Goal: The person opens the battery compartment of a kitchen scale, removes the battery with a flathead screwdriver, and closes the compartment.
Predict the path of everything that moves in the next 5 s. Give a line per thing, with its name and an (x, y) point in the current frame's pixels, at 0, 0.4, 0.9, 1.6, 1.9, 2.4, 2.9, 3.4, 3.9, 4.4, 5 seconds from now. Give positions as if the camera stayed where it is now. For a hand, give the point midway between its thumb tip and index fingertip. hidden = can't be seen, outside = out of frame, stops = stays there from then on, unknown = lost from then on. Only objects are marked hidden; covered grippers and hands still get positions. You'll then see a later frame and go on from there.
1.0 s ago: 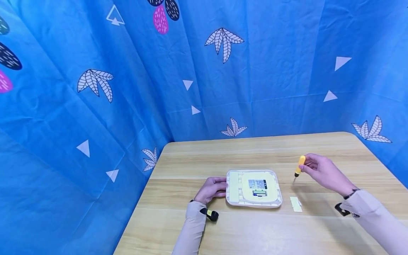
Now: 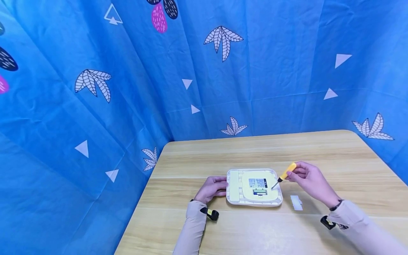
yellow-handled screwdriver: (284, 176) (281, 177) (279, 178) (279, 179) (276, 181) (282, 180) (286, 182) (284, 180) (286, 182) (288, 180) (284, 182)
right hand: (286, 172) (284, 174) (280, 177) (281, 176) (277, 180) (285, 178) (290, 180) (288, 180) (291, 180) (293, 178) (287, 180)

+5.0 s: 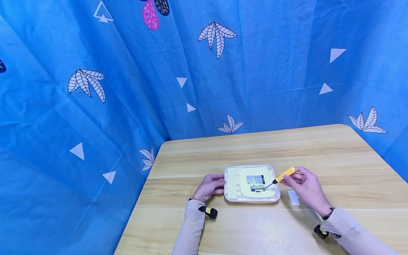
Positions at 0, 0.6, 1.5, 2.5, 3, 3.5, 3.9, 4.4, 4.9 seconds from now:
yellow-handled screwdriver: (280, 178) (276, 179) (275, 178) (284, 180) (282, 180) (292, 175) (306, 168) (317, 161) (319, 159)
right hand: (283, 176) (277, 178) (276, 178) (287, 178) (287, 178) (297, 173) (311, 166) (320, 159) (318, 161)

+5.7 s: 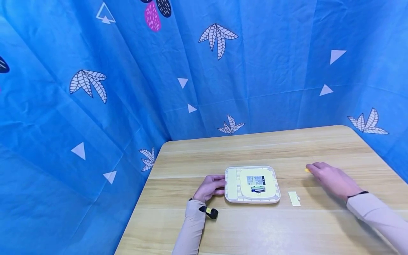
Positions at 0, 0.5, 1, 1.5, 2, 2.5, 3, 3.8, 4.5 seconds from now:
yellow-handled screwdriver: (308, 170) (307, 180) (306, 182) (308, 183) (309, 185) stops
right hand: (309, 172) (305, 180) (305, 182) (306, 183) (306, 180) (289, 177) (271, 185) (263, 193) (266, 190)

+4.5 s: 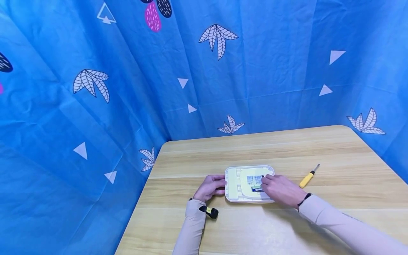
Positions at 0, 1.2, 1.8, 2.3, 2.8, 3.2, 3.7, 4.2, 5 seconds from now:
dark blue and white battery: (258, 189) (273, 174) (288, 163) (293, 161) (294, 164) stops
right hand: (266, 190) (278, 178) (292, 167) (296, 166) (297, 169) (298, 171) (298, 171) (292, 164) (264, 187)

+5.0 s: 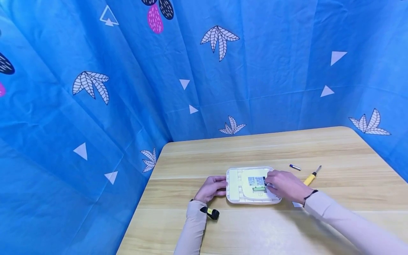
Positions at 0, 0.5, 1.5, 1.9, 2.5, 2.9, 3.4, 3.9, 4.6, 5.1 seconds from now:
green battery: (259, 188) (258, 189) (258, 189) (258, 189) (260, 188) (266, 185) (276, 179) (284, 174) (291, 176) (292, 172)
right hand: (266, 188) (262, 190) (265, 189) (265, 189) (265, 189) (272, 186) (280, 181) (289, 177) (297, 179) (297, 176)

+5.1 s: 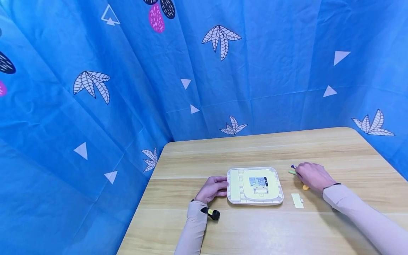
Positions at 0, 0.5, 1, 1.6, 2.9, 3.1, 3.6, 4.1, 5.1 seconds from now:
right hand: (298, 177) (299, 176) (298, 175) (295, 182) (295, 202) (296, 203) (297, 203) (296, 201) (297, 197)

